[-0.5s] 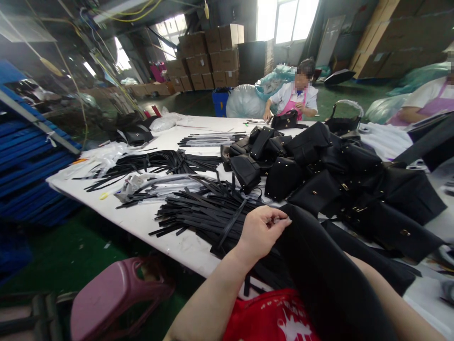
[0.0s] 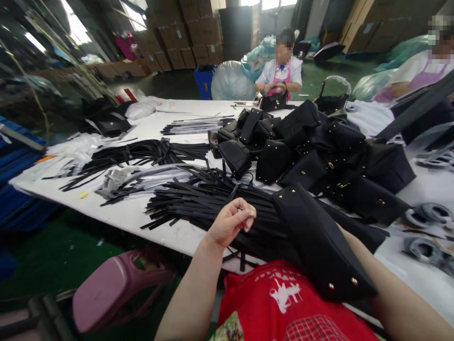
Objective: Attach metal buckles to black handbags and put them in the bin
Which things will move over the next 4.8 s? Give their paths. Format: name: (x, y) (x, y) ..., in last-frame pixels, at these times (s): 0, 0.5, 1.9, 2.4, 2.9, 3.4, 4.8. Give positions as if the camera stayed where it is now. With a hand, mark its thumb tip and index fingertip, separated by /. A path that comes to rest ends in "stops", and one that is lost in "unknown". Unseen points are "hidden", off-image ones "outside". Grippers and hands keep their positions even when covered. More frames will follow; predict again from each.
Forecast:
black handbag with gold clasp: (328, 254) (336, 257) (283, 226) (287, 235) (301, 242) (308, 232) (304, 242)
left hand: (252, 214)/(247, 217) (253, 226)/(252, 226) (238, 212)/(232, 230) (229, 217)/(230, 232) (276, 219)/(274, 228) (300, 248)/(293, 257) (314, 294)/(301, 294)

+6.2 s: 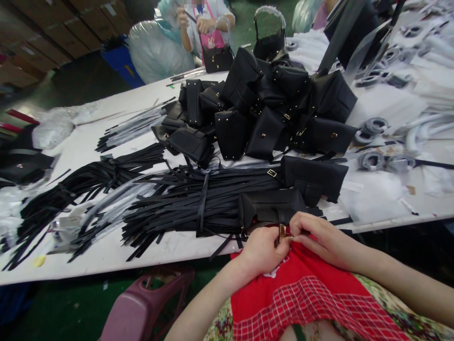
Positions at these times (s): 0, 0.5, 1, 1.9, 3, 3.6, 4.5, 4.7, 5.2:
black handbag with gold clasp: (272, 210) (284, 194) (273, 205) hidden (219, 75) stops
black handbag with gold clasp: (315, 178) (315, 178) (315, 178) (315, 178) (305, 183) (313, 198) (285, 205) (281, 210) (279, 209)
right hand: (296, 236)/(300, 241) (275, 215)/(273, 211) (287, 203)/(278, 193) unknown

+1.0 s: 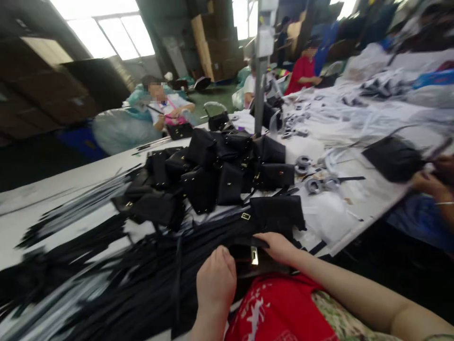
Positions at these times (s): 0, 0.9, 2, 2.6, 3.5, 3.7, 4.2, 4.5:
black handbag with gold clasp: (253, 255) hidden (180, 150) stops
black handbag with gold clasp: (277, 215) (277, 215) (272, 221) (282, 235) (251, 258) (247, 265) (247, 264) (243, 258)
left hand: (222, 257)/(228, 263) (175, 299)/(187, 316) (193, 282)/(199, 285) (210, 279)/(211, 310) (258, 291)/(265, 283) (273, 308)/(274, 301) (264, 311)/(260, 316) (214, 295)/(212, 294)

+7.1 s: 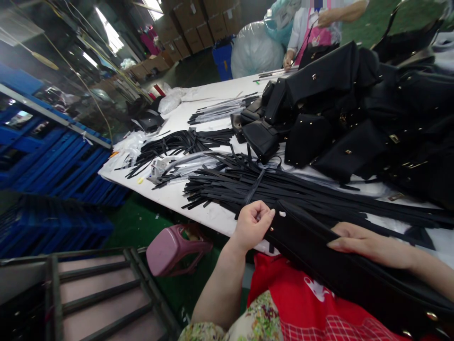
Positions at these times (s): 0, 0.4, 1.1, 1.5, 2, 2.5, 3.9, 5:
black handbag with gold clasp: (348, 270) (351, 273) (386, 227) (353, 225) (351, 237) (369, 235) (349, 231) (342, 230)
left hand: (273, 210)/(264, 221) (285, 222)/(282, 217) (257, 204)/(254, 208) (268, 205)/(267, 207) (281, 196)/(278, 198) (304, 194)/(300, 201) (349, 259)/(332, 269) (342, 270)/(327, 276)
right hand: (327, 243)/(333, 251) (327, 246)/(337, 257) (375, 225)/(393, 239) (333, 237)/(335, 243) (375, 210)/(377, 212) (377, 205)/(372, 213) (340, 247)/(325, 235) (350, 267)/(354, 274)

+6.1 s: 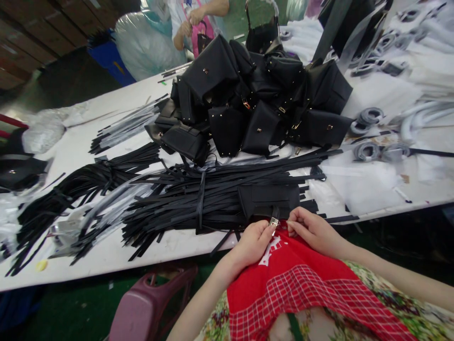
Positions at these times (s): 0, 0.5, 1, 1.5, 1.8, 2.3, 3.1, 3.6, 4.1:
left hand: (275, 226)/(267, 239) (276, 228)/(267, 241) (277, 238)/(273, 242) (270, 226)/(267, 240) (271, 228)/(265, 241) (269, 226)/(267, 240) (270, 225)/(267, 239) (270, 229)/(266, 242) (266, 226)/(263, 239)
right hand: (290, 223)/(292, 227) (284, 226)/(276, 225) (280, 237)/(277, 241) (280, 228)/(279, 226) (279, 228)/(282, 230) (281, 228)/(274, 226) (279, 225)/(275, 225) (280, 228)/(276, 229) (282, 224)/(282, 226)

